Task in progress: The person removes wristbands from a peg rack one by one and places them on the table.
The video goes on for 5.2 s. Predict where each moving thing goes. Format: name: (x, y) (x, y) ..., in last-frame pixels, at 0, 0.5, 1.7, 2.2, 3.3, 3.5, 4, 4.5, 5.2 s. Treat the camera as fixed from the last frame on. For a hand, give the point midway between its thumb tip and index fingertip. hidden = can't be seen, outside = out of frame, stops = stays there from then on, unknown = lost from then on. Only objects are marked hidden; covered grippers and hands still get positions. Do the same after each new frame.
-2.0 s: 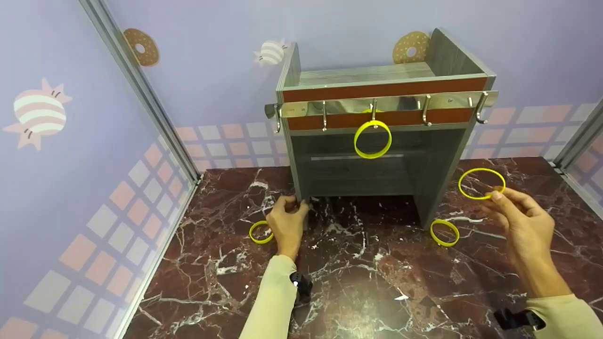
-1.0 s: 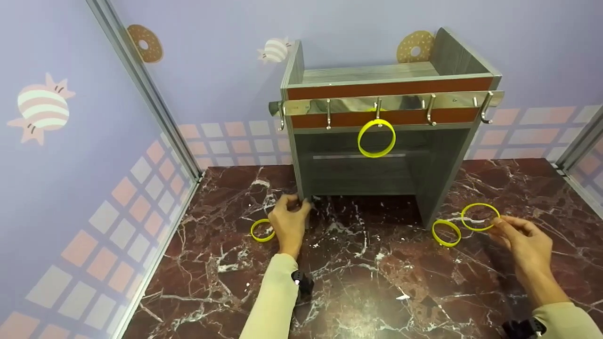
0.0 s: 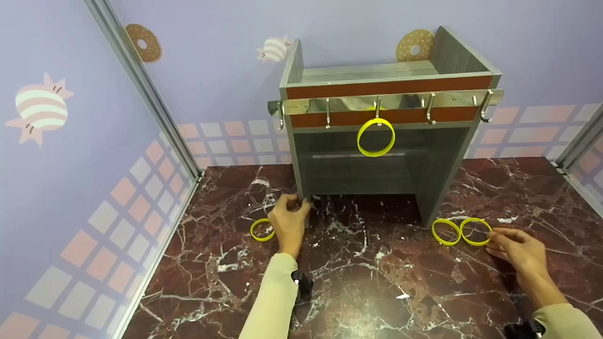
right hand: (485, 228) (479, 235) (464, 199) (457, 191) (417, 166) (408, 161) (390, 151) (386, 143) (394, 136)

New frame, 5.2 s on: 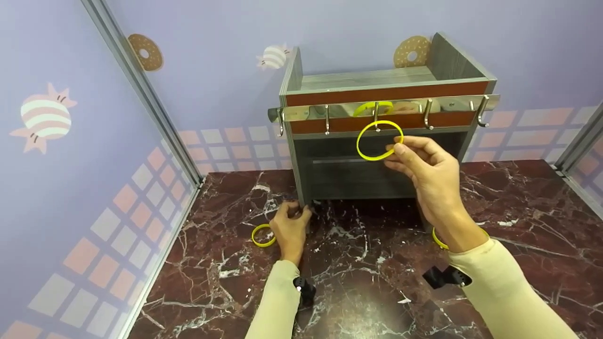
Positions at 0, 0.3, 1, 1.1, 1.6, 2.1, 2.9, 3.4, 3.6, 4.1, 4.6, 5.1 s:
yellow wristband: (380, 140) (382, 143) (404, 157) (409, 159) (429, 168) (450, 176) (498, 185) (509, 199) (512, 204) (515, 217) (506, 232) (503, 236)
right hand: (392, 141) (395, 144) (417, 158) (420, 160) (441, 169) (463, 179) (510, 189) (518, 201) (521, 205) (524, 217) (516, 230) (511, 238)

